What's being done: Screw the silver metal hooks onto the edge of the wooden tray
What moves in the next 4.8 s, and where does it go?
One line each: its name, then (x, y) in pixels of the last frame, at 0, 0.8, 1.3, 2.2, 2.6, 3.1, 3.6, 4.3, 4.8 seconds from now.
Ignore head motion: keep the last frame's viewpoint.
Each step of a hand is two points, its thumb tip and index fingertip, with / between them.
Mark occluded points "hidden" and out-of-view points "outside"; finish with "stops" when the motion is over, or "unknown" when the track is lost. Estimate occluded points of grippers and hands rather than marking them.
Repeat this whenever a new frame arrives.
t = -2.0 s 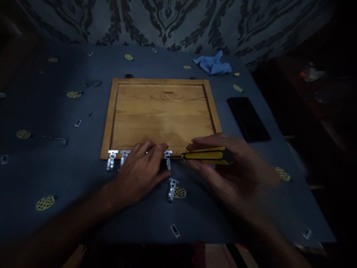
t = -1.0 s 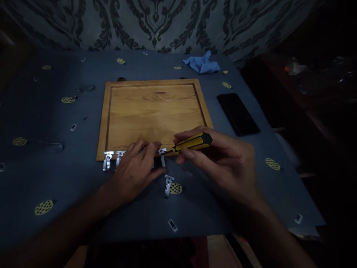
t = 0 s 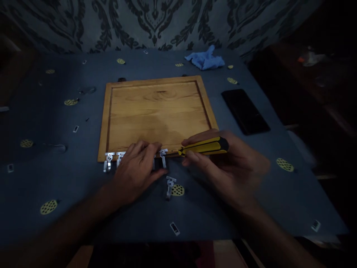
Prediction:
yellow and black screwdriver: (198, 147) (190, 157) (209, 151) (192, 158) (217, 154) (196, 155) (209, 157) (209, 138) (207, 140)
right hand: (184, 147)/(188, 147) (174, 159)/(184, 152) (188, 151)/(200, 149) (178, 160)/(177, 154) (195, 153)/(202, 152) (180, 157)/(187, 157) (185, 154)/(203, 158) (200, 132)/(210, 141) (199, 136)/(208, 144)

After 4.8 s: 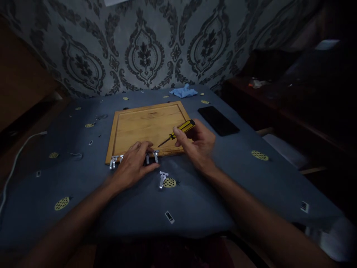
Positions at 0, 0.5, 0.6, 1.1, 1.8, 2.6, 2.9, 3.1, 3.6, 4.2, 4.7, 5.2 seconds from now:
yellow and black screwdriver: (178, 132) (177, 134) (178, 134) (177, 137) (172, 140) (164, 133) (165, 133) (166, 135) (173, 131) (171, 134) (165, 133) (173, 131)
right hand: (172, 128)/(182, 135) (171, 131)/(179, 137) (172, 131)/(180, 139) (170, 136)/(177, 143) (164, 140)/(169, 142) (150, 135)/(172, 139) (156, 139)/(160, 138) (155, 138)/(169, 143) (162, 132)/(172, 136) (160, 135)/(170, 139) (160, 138)/(157, 137) (162, 134)/(170, 137)

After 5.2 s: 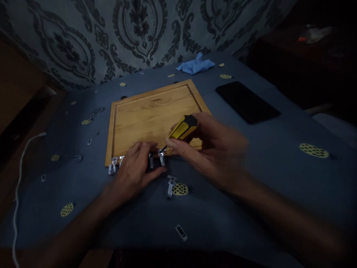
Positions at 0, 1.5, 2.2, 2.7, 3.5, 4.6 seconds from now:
yellow and black screwdriver: (180, 131) (173, 131) (168, 133) (171, 139) (176, 133) (172, 136)
right hand: (163, 137)/(176, 140) (160, 138)/(173, 143) (161, 141)/(162, 146) (157, 142)/(174, 146) (161, 138)/(178, 144) (158, 143)/(165, 147)

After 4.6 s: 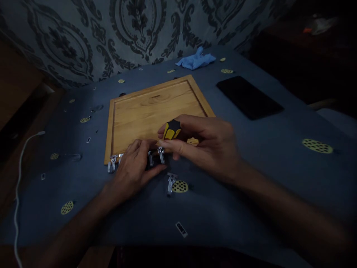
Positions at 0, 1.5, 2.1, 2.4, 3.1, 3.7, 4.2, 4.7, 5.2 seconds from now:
yellow and black screwdriver: (171, 132) (174, 130) (173, 136) (186, 124) (183, 124) (185, 122) (181, 127) (180, 127) (180, 130)
left hand: (164, 162)/(158, 146) (164, 162)/(159, 147) (164, 161)/(159, 147) (163, 162)/(158, 146) (161, 163)/(158, 147) (161, 173)/(158, 179) (175, 208)/(173, 214) (178, 207)/(176, 212) (176, 206)/(174, 215)
right hand: (157, 140)/(163, 143) (157, 139)/(168, 139) (154, 142)/(171, 147) (165, 128)/(177, 132) (167, 126)/(175, 131) (169, 122)/(183, 133) (167, 127)/(174, 131) (169, 128)/(172, 131) (172, 133)/(171, 128)

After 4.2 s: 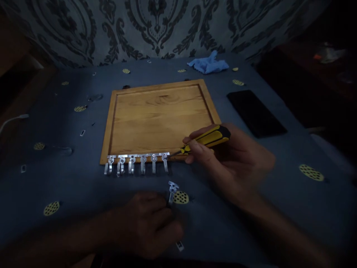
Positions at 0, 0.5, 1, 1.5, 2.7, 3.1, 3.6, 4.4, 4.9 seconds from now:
yellow and black screwdriver: (201, 142) (199, 141) (200, 146) (197, 151) (178, 142) (179, 142) (203, 140) (206, 143) (207, 143)
left hand: (177, 223)/(172, 227) (179, 222)/(175, 224) (178, 222)/(173, 228) (177, 222)/(171, 228) (175, 217)/(173, 226) (176, 216)/(171, 224) (156, 172)/(150, 152) (156, 171)/(154, 151) (156, 172)/(154, 152)
right hand: (184, 140)/(191, 145) (185, 141)/(187, 143) (187, 146)/(188, 141) (182, 154)/(181, 144) (165, 145)/(169, 152) (170, 145)/(170, 146) (194, 137)/(197, 132) (193, 143)/(196, 137) (194, 141)/(197, 135)

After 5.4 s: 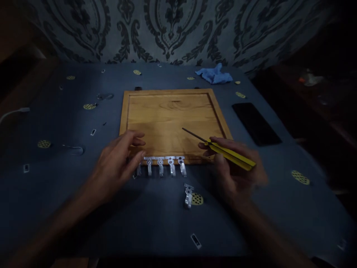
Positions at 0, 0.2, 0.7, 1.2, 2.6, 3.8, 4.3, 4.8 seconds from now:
yellow and black screwdriver: (222, 151) (212, 154) (210, 153) (203, 158) (107, 140) stops
silver metal hook: (189, 196) (189, 196) (189, 196) (189, 196) (189, 196) (198, 177) (192, 165) (193, 165)
left hand: (143, 149)/(144, 137) (148, 164)/(145, 148) (165, 175)/(161, 154) (163, 178)/(165, 165) (112, 141)/(110, 133) (181, 157)/(188, 156) (180, 154)/(186, 152) (181, 157)/(190, 153)
right hand: (211, 154)/(216, 143) (203, 158)/(208, 144) (202, 157)/(205, 143) (198, 164)/(198, 154) (206, 178)/(204, 185) (199, 186)/(197, 193) (194, 174)/(193, 179) (195, 173)/(194, 181)

